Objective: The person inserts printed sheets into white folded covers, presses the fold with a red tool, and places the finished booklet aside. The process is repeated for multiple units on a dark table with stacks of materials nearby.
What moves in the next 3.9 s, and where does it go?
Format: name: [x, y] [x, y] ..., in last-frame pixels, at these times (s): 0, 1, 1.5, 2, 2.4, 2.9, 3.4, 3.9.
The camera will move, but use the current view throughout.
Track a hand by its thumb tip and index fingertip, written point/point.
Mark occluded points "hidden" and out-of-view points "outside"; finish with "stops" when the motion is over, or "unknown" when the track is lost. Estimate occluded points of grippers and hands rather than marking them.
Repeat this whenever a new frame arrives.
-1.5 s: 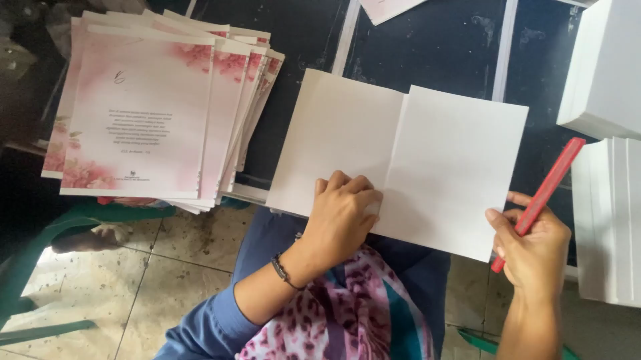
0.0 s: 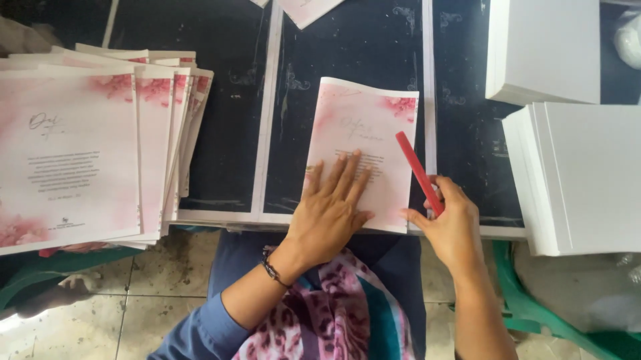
red stick tool: [421, 175] [306, 192] [398, 88] [398, 88] [396, 84] [396, 89] [317, 29] outside
pink floral folded cover: [363, 155] [367, 152] [363, 153] [343, 134] [329, 101] [347, 135] [170, 121] [57, 146]
left hand: [372, 218]/[369, 171] [376, 275]/[394, 258] [375, 159]/[355, 102] [359, 159]/[329, 105] [341, 160]/[318, 117] [306, 131]/[275, 117] [82, 151]/[71, 160] [18, 204]/outside
right hand: [402, 213]/[428, 181] [340, 188]/[326, 169] [415, 114]/[415, 91] [416, 111]/[415, 92] [413, 112]/[414, 92] [414, 113]/[414, 93] [331, 49]/[344, 53] [306, 16]/[315, 10]

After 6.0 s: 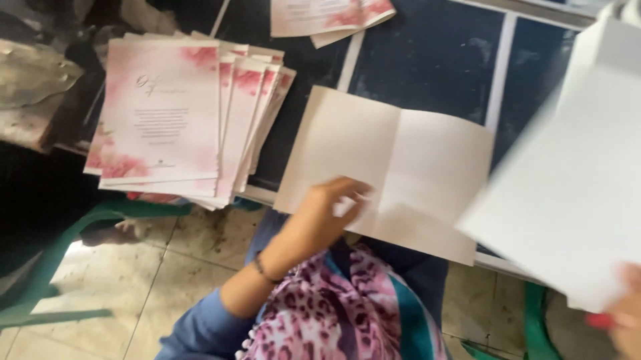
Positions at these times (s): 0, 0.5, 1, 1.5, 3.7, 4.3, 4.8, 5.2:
red stick tool: [601, 321] [533, 220] [521, 218] [496, 199] [441, 123] [463, 112] [310, 7] outside
pink floral folded cover: [389, 172] [391, 170] [392, 169] [384, 172] [411, 174] [391, 163] [189, 120] [189, 122]
pink floral folded cover: [316, 15] [316, 15] [316, 15] [316, 15] [316, 15] [316, 15] [316, 15] outside
white insert sheet: [566, 190] [449, 181] [447, 179] [443, 183] hidden hidden hidden hidden
left hand: [364, 205]/[372, 190] [374, 218]/[378, 202] [374, 218]/[377, 203] [374, 225]/[383, 217] [388, 244]/[400, 234] [327, 183]/[331, 148] [114, 152]/[83, 125] [97, 181]/[93, 166]
right hand: [597, 267]/[603, 271] [485, 223]/[501, 216] [479, 224]/[496, 219] [466, 226]/[485, 217] [457, 145]/[446, 131] [463, 135]/[473, 116] [321, 36]/[327, 30] [286, 18]/[293, 18]

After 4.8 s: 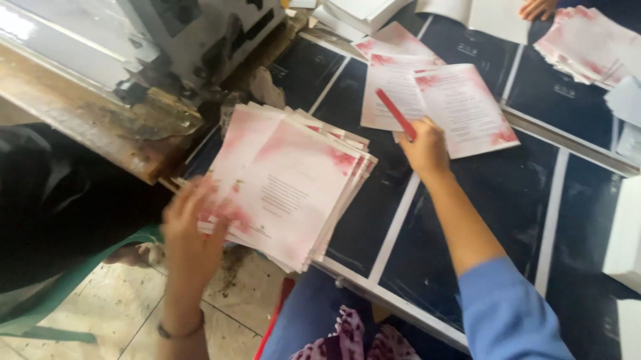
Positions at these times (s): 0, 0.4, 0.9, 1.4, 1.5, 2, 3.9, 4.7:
red stick tool: [397, 115] [360, 97] [406, 223] [606, 341] [564, 357] outside outside [612, 348]
pink floral folded cover: [393, 92] [400, 93] [397, 211] [498, 263] [476, 272] [472, 283] [483, 288] [466, 278]
white insert sheet: outside outside outside outside outside outside [601, 331] [529, 306]
left hand: [233, 211]/[216, 184] [213, 234]/[214, 221] [374, 266]/[375, 246] [366, 268]/[373, 256] [360, 271]/[364, 261] [360, 276]/[362, 264] [475, 334]/[475, 314] [437, 325]/[445, 305]
right hand: [400, 137]/[407, 135] [371, 116]/[376, 116] [421, 249]/[424, 255] [567, 354]/[569, 358] outside outside outside [557, 338]/[579, 331]

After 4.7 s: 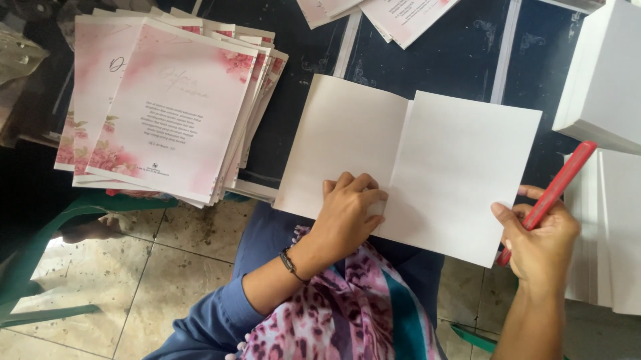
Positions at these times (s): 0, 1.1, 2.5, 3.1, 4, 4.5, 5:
red stick tool: [549, 200] [498, 180] [353, 176] [465, 111] [537, 120] [391, 22] outside
pink floral folded cover: [399, 165] [387, 168] [423, 166] [418, 164] [401, 113] [140, 92] [140, 92]
pink floral folded cover: [411, 16] [411, 16] [411, 16] [411, 16] [411, 16] outside [481, 14]
white insert sheet: [463, 178] [446, 181] hidden hidden hidden hidden hidden
left hand: [379, 219]/[384, 198] [316, 254]/[318, 213] [417, 272]/[439, 263] [415, 296]/[449, 248] [350, 170]/[359, 161] [207, 185]/[195, 144] [302, 203]/[316, 184]
right hand: [497, 204]/[518, 192] [474, 206]/[493, 195] [362, 180]/[381, 186] [481, 136]/[479, 112] [497, 143]/[525, 135] [403, 51]/[409, 38] [511, 23]/[529, 59]

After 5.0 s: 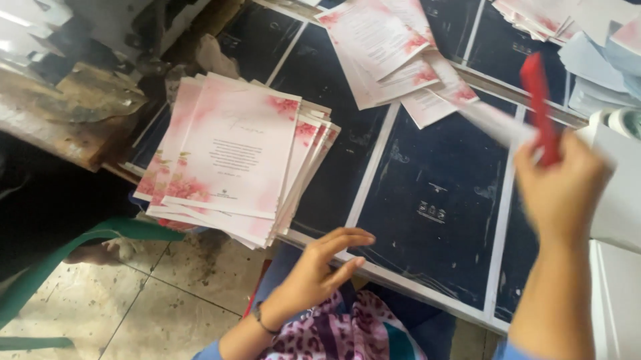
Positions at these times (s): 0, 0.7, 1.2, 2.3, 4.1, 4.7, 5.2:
red stick tool: [541, 110] [413, 268] [439, 284] [431, 281] hidden [546, 280] [522, 256]
pink floral folded cover: [513, 130] [475, 271] [479, 278] [470, 277] [449, 228] [433, 225] [426, 225]
white insert sheet: outside outside outside outside hidden [487, 244] [476, 241]
left hand: [364, 258]/[373, 242] [397, 289]/[401, 275] [410, 310]/[413, 291] [407, 293]/[402, 281] [413, 257]/[419, 248] [404, 266]/[406, 257] [398, 270]/[410, 249]
right hand: [534, 139]/[550, 168] [401, 289]/[401, 286] [409, 291]/[418, 297] [408, 286]/[407, 290] unknown

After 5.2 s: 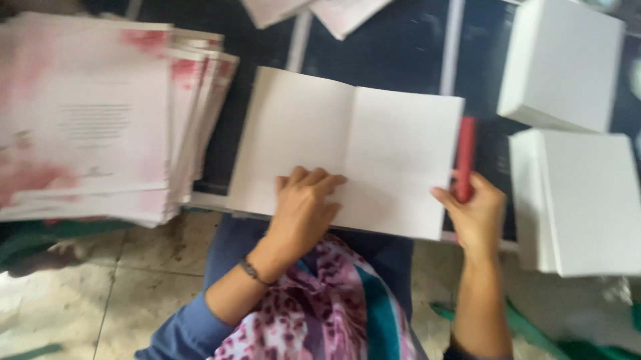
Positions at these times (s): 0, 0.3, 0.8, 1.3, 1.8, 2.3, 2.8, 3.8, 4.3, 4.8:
red stick tool: [465, 165] [452, 166] [464, 172] [457, 173] [466, 159] [373, 78] [392, 123] [321, 13] outside [400, 215]
pink floral folded cover: [347, 155] [344, 156] [348, 162] [378, 159] [375, 157] [376, 160] [377, 164] [133, 111] [125, 123] [125, 123]
pink floral folded cover: [349, 13] [349, 13] [349, 13] [349, 13] [349, 13] [349, 13] [349, 13] outside [377, 11] [404, 150]
left hand: [336, 209]/[344, 185] [335, 209]/[342, 191] [311, 264]/[319, 237] [376, 206]/[376, 164] [389, 279]/[420, 239] [389, 263]/[405, 252] [341, 227]/[356, 213] [20, 166]/[5, 138] [233, 178]/[244, 163] [361, 112]/[364, 106]
right hand: [436, 190]/[456, 176] [426, 194]/[446, 187] [435, 200]/[454, 187] [425, 194]/[430, 193] [463, 190]/[465, 168] [390, 105]/[383, 87] [409, 150]/[397, 124] [340, 38]/[349, 35] [451, 38]/[459, 42] [404, 231]/[398, 225]

